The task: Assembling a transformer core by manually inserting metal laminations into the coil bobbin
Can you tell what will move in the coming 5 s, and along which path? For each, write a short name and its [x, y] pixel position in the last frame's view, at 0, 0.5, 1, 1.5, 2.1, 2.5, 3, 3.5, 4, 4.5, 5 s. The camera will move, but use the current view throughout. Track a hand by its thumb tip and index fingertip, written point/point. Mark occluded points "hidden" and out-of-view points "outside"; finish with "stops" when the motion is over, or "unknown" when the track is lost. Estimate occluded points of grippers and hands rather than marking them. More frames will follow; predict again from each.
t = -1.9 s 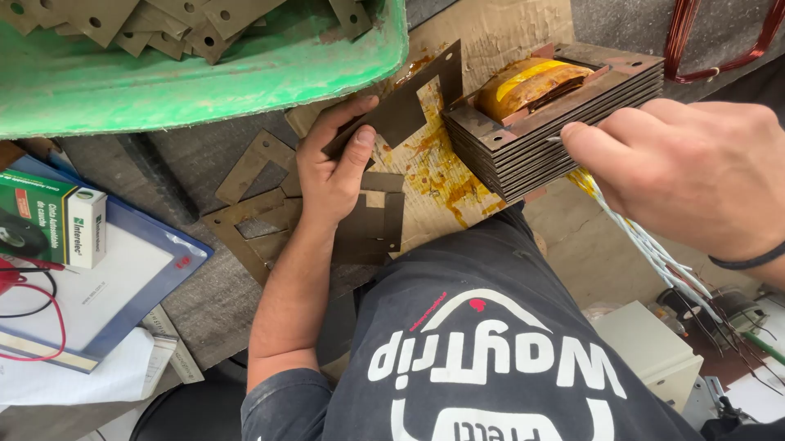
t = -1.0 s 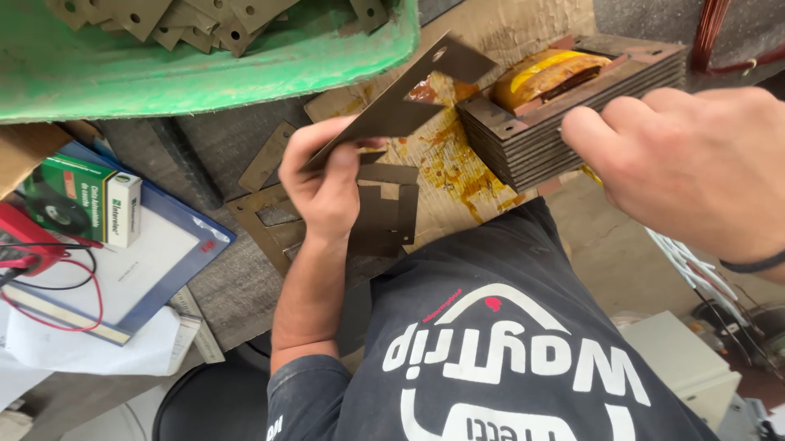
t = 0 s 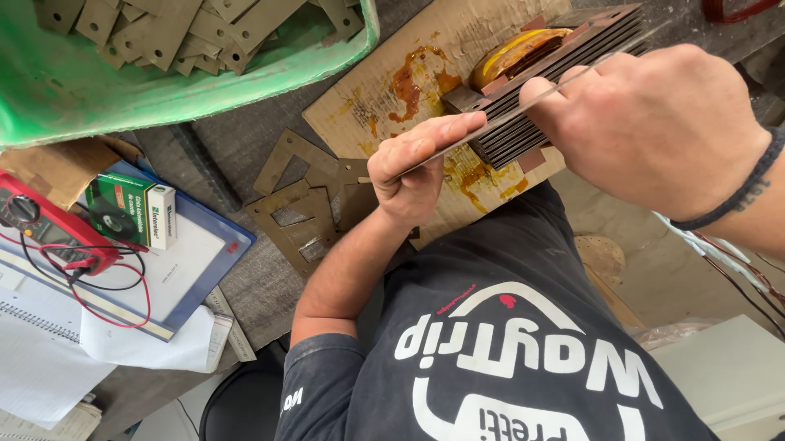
E-shaped metal lamination: [527, 104] [569, 132] [581, 121] [623, 87] [610, 64] [624, 61] [614, 68] [616, 71] [615, 71] [617, 66] [620, 57]
left hand: [415, 175]/[433, 146] [464, 180]/[475, 166] [473, 170]/[503, 158] [529, 152]/[551, 119] [560, 126]/[585, 92] [563, 124]/[586, 93] [557, 127]/[581, 96] [558, 129]/[582, 98] [560, 128]/[586, 99] [565, 120]/[600, 94] [575, 120]/[612, 90]
right hand: [580, 97]/[574, 113] [572, 92]/[578, 118] [653, 58]/[655, 60] unknown

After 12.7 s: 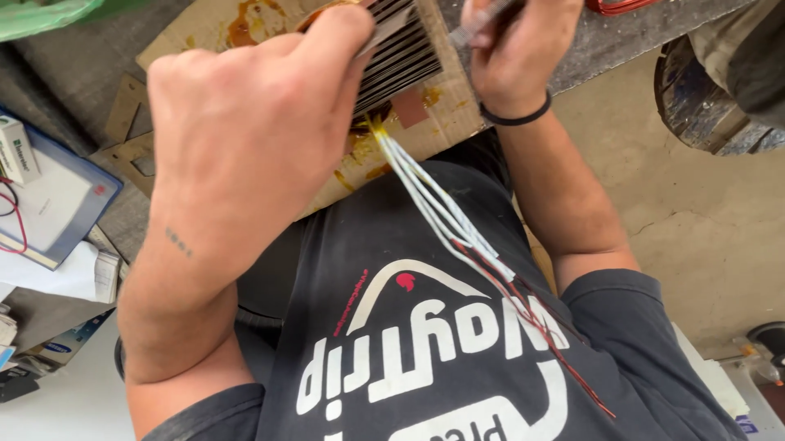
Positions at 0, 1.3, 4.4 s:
E-shaped metal lamination: [386, 27] [382, 38] [438, 43]
left hand: [358, 35]/[341, 43] [332, 53]/[341, 47] [186, 147]/[286, 106]

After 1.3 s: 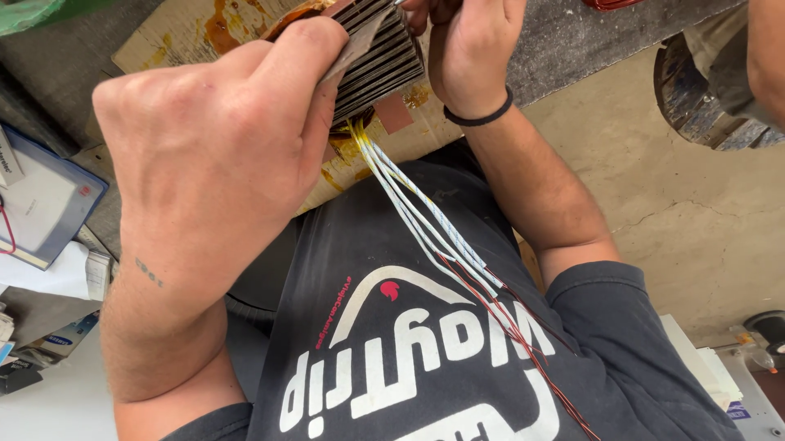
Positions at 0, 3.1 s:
E-shaped metal lamination: [358, 44] [430, 36]
left hand: [306, 60]/[315, 54] [148, 168]/[258, 116]

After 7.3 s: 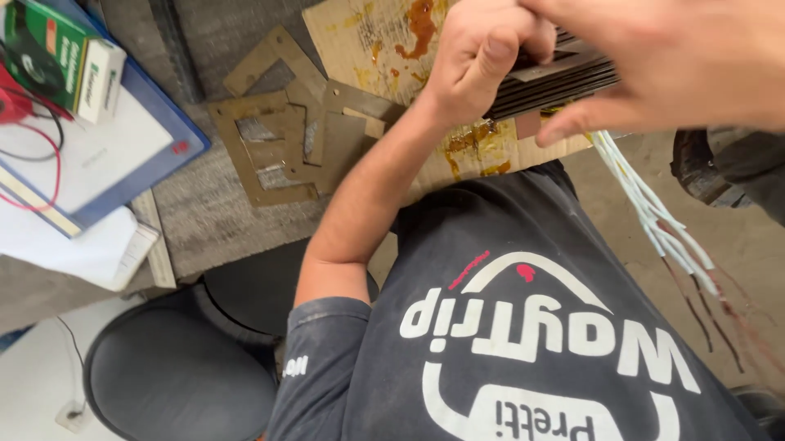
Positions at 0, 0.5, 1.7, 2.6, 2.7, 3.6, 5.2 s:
E-shaped metal lamination: [570, 59] [536, 89] [530, 57] [517, 60] [508, 43] [512, 58] outside
left hand: [506, 36]/[536, 70] [475, 44]/[525, 72] [463, 5]/[518, 30] outside/[498, 27] outside outside outside/[610, 6]
right hand: [540, 142]/[554, 46] [540, 96]/[482, 4] [520, 80]/[493, 3] [522, 107]/outside [491, 132]/outside [470, 114]/[529, 38] unknown

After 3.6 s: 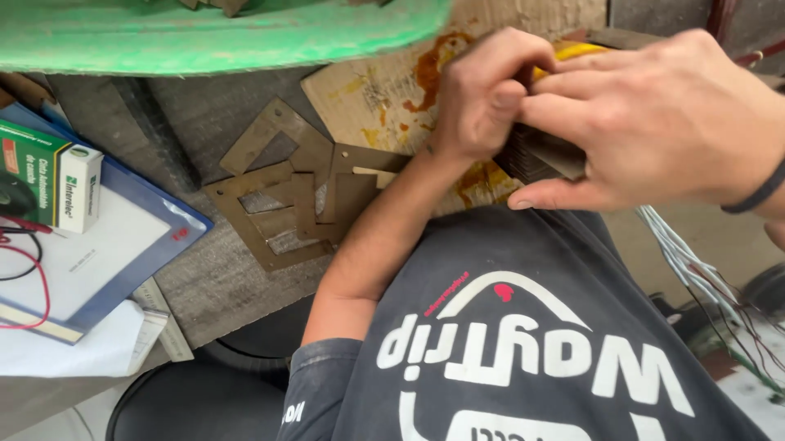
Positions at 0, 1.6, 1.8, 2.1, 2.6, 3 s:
E-shaped metal lamination: [558, 157] [692, 107] [692, 116] [656, 100] [653, 101] [647, 95]
left hand: [511, 90]/[554, 71] [634, 119]/[649, 106] [634, 126]/[653, 112] [639, 121]/[652, 105] [619, 113]/[630, 92] [616, 113]/[627, 95]

